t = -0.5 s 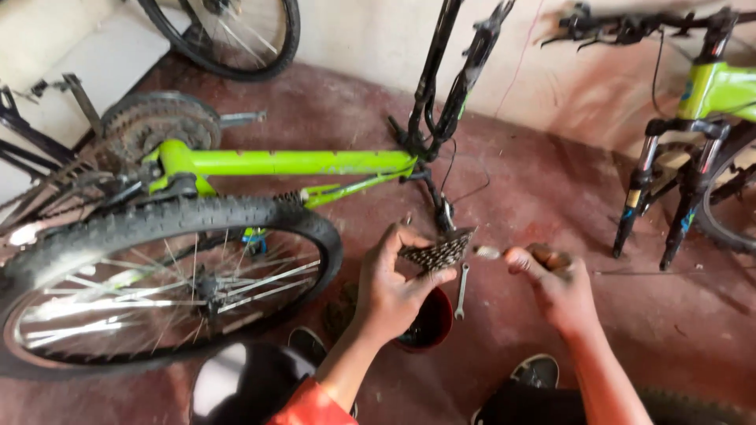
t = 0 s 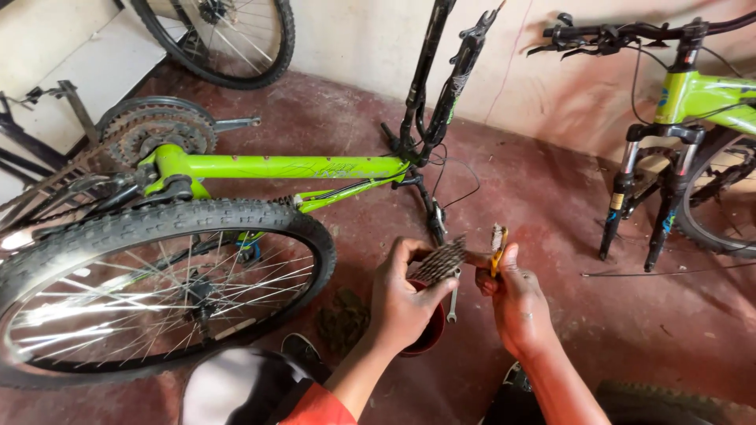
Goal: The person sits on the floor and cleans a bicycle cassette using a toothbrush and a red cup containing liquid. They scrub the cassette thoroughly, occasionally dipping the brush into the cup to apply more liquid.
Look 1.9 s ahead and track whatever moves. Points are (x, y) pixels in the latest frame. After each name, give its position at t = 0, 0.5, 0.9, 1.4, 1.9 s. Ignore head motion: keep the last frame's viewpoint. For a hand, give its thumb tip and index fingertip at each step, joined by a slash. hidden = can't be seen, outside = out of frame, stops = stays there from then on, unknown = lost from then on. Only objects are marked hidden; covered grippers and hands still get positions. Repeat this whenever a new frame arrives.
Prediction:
small yellow-handled brush: (497, 251) (508, 254) (486, 269) (476, 275) (493, 265)
left hand: (450, 283)/(431, 255) (434, 273)/(417, 241) (428, 272)/(420, 251) (432, 279)/(427, 257) (431, 281)/(426, 252)
right hand: (515, 245)/(465, 260) (526, 244)/(487, 267) (484, 274)/(496, 281) (467, 277)/(485, 282) (488, 269)/(502, 271)

